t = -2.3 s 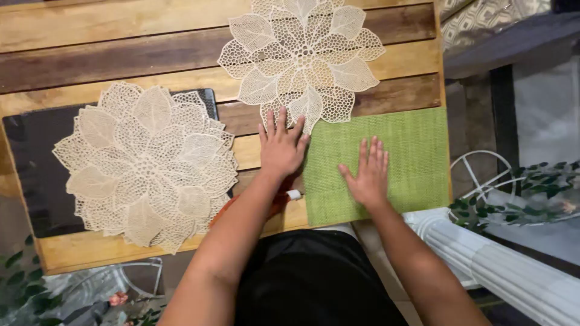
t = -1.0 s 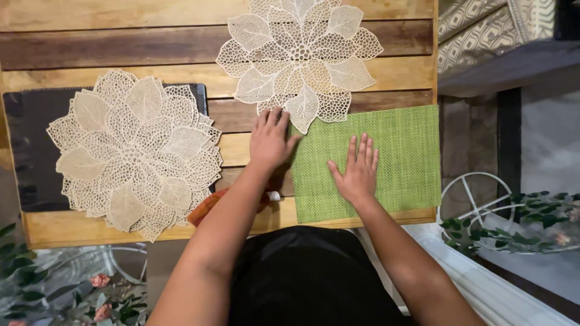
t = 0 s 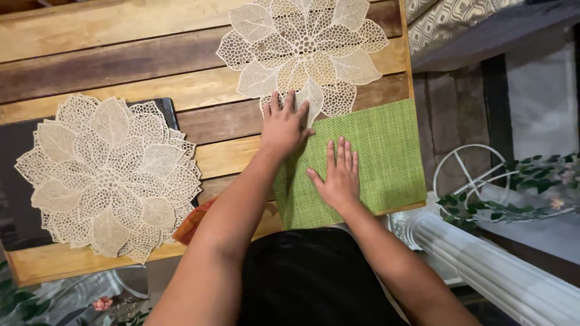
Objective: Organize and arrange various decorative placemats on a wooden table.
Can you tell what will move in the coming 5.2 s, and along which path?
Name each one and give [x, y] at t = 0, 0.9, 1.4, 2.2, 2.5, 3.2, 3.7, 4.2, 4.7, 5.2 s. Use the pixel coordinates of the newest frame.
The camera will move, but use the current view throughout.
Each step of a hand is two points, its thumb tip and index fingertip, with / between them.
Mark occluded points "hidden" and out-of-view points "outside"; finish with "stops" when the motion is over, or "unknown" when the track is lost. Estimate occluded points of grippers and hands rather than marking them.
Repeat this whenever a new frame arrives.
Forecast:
cream lace flower placemat: [304, 47] [308, 43] [303, 49] [125, 153] [79, 221] [72, 220] [9, 243] [46, 224] [42, 226] [48, 227]
stack of cream lace placemats: [107, 178] [107, 178] [107, 178] [107, 178] [107, 178] [137, 195] [103, 208] [113, 201] [106, 206] [105, 210]
dark brown woven placemat: [18, 149] [18, 149] [18, 149] [18, 149] [18, 149] [18, 149] [18, 149] [18, 149] [145, 158] [144, 163]
left hand: [314, 132]/[308, 101] [310, 132]/[303, 105] [296, 97]/[290, 94] [116, 298]/[110, 285] [116, 283]/[117, 276] [129, 252]/[117, 231] [84, 217]/[97, 216] [90, 211]/[98, 206] [89, 215]/[100, 208] [97, 217]/[107, 213]
right hand: [309, 169]/[333, 140] [312, 166]/[337, 137] [309, 170]/[332, 139] [183, 166]/[189, 155] [175, 173]/[179, 164] [150, 173]/[167, 156] [66, 270]/[62, 250] [138, 171]/[152, 142] [136, 169]/[151, 141] [140, 152]/[154, 137]

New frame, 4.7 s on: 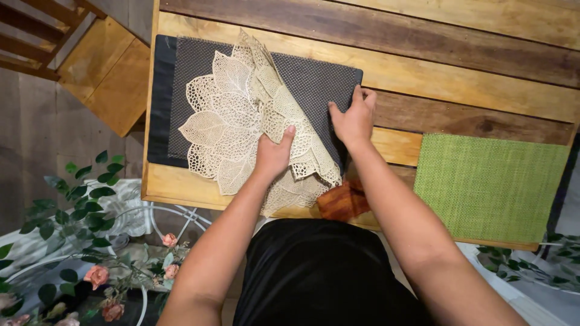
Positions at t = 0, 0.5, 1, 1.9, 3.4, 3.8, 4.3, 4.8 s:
cream lace flower placemat: [257, 122] [259, 125] [259, 123] [280, 132] [325, 126] stops
stack of cream lace placemats: [266, 129] [268, 131] [268, 127] [285, 136] [331, 127] stops
dark brown woven placemat: [292, 100] [292, 103] [307, 96] [509, 136] [544, 77] [544, 76] [550, 77] [550, 77]
green woven placemat: [489, 188] [489, 188] [489, 188] [489, 188] [489, 188] [489, 188] [489, 188] [507, 183]
left hand: [292, 129]/[289, 128] [296, 133]/[289, 134] [291, 131]/[287, 128] [374, 116]/[349, 91] [496, 114]/[489, 82] [494, 113]/[486, 82] [506, 121]/[491, 96] [510, 173]/[497, 136]
right hand: [331, 105]/[359, 85] [337, 91]/[358, 82] [375, 78]/[379, 72] outside [567, 137]/outside [566, 135]/outside [572, 146]/outside [557, 164]/outside

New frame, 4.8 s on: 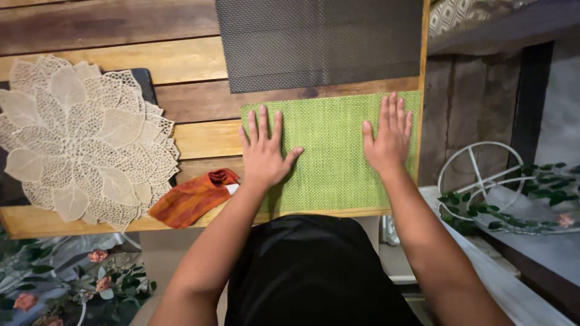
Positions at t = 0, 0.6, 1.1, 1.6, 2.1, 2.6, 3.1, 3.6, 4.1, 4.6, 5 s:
cream lace flower placemat: [74, 149] [74, 149] [74, 149] [60, 150] [32, 158] outside [298, 104] [286, 100] stops
stack of cream lace placemats: [85, 147] [85, 147] [85, 147] [73, 151] [43, 154] [15, 162] [301, 106] [289, 104] stops
dark brown woven placemat: [16, 102] [16, 102] [16, 102] [16, 102] [16, 102] [16, 102] [16, 102] [16, 102] [107, 139] [149, 120] [132, 114]
glossy black placemat: [142, 83] [142, 83] [142, 83] [142, 83] [142, 83] [142, 83] [142, 83] [142, 83] [142, 83] [142, 83] [66, 167]
green woven placemat: [330, 154] [286, 202] stops
left hand: [302, 148]/[276, 111] [235, 146]/[211, 120] [61, 171]/[41, 164] [67, 181]/[36, 171] [63, 178]/[33, 167] [79, 152]/[52, 132] [228, 163]/[218, 137] [199, 157]/[184, 129] [61, 162]/[38, 146] [24, 173]/outside [28, 159]/outside
right hand: [366, 123]/[387, 97] [353, 121]/[367, 100] [163, 126]/[167, 114] [143, 115]/[164, 100] [126, 135]/[137, 132] [179, 180]/[184, 155] [356, 146]/[367, 138] [343, 129]/[372, 113] [149, 150]/[172, 135] [213, 136]/[233, 127] [196, 145]/[205, 137]

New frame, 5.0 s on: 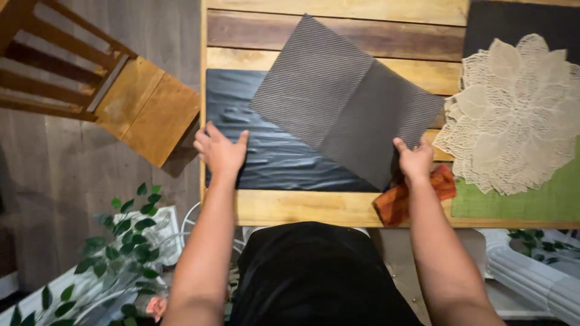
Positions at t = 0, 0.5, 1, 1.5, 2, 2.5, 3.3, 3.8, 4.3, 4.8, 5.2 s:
dark brown woven placemat: [347, 104] [353, 106] [329, 83] [334, 63] [342, 44] [346, 36] stops
glossy black placemat: [285, 145] [301, 155] [308, 158] [318, 149] [318, 149] [318, 149] [316, 147] [312, 153] [314, 147] stops
left hand: [246, 134]/[208, 122] [233, 130]/[205, 136] [234, 142]/[212, 154] [257, 124]/[244, 125] [310, 103]/[297, 78] [310, 106]/[300, 85] [304, 106]/[283, 92] [305, 112]/[288, 99] [305, 107]/[293, 83] [304, 106]/[293, 81] [256, 128]/[226, 116]
right hand: [396, 140]/[405, 134] [408, 138]/[416, 132] [403, 73]/[419, 57] [379, 78]/[391, 64] [364, 81]/[383, 57] [367, 75]/[386, 52] [393, 106]/[417, 91] [385, 139]/[416, 119] [362, 99]/[381, 75] [361, 99]/[380, 75] [388, 127]/[417, 110]

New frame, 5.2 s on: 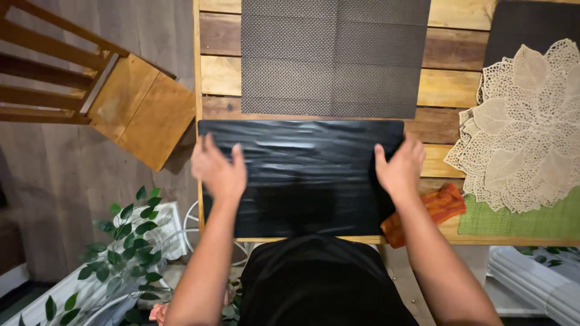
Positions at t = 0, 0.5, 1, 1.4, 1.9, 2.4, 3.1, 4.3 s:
cream lace flower placemat: [541, 122] [541, 122] [541, 122] [541, 122] [541, 122] [541, 122] [573, 123] [326, 178]
glossy black placemat: [301, 177] [302, 180] [315, 178] [313, 177] [312, 178] [319, 180] stops
orange cloth: [424, 214] [424, 214] [424, 214] [424, 214] [424, 214] [461, 232] outside [541, 210]
left hand: [238, 147]/[206, 135] [231, 171]/[199, 163] [252, 175]/[215, 158] [253, 176]/[214, 158] [254, 176]/[215, 157] [334, 166]/[328, 154] [479, 127]/[457, 113] [239, 188]/[236, 187]
right hand: [378, 147]/[408, 129] [374, 170]/[405, 160] [384, 171]/[414, 162] [384, 172]/[414, 163] [388, 174]/[416, 163] [418, 200]/[453, 188] [548, 199]/[567, 184] [394, 182]/[394, 160]

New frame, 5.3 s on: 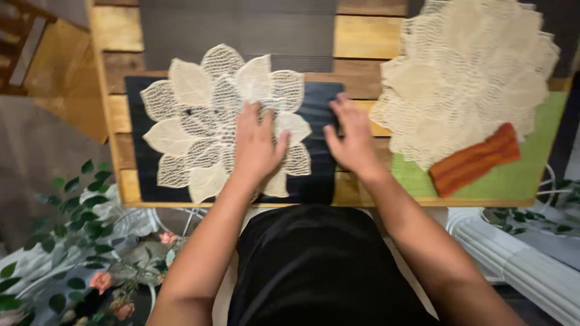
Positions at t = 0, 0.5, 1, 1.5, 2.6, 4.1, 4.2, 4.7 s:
cream lace flower placemat: [227, 129] [230, 132] [230, 132] [230, 132] [213, 157] [206, 179] stops
cream lace flower placemat: [463, 80] [513, 67] [495, 53] [334, 2] [226, 2] outside outside [182, 9]
dark brown woven placemat: [237, 27] [237, 27] [237, 27] [237, 27] [237, 27] [184, 29] [188, 36] [179, 35]
left hand: [287, 132]/[266, 108] [396, 88]/[381, 78] [396, 84]/[392, 77] [252, 39]/[242, 44] [231, 139]/[217, 115] [197, 88]/[179, 61] [205, 100]/[192, 76] [204, 102]/[190, 76]
right hand: [327, 129]/[333, 103] [408, 136]/[438, 112] [410, 132]/[438, 106] [376, 123]/[390, 96] [245, 64]/[244, 30] [260, 44]/[267, 13] [258, 50]/[266, 19] [229, 78]/[231, 43]

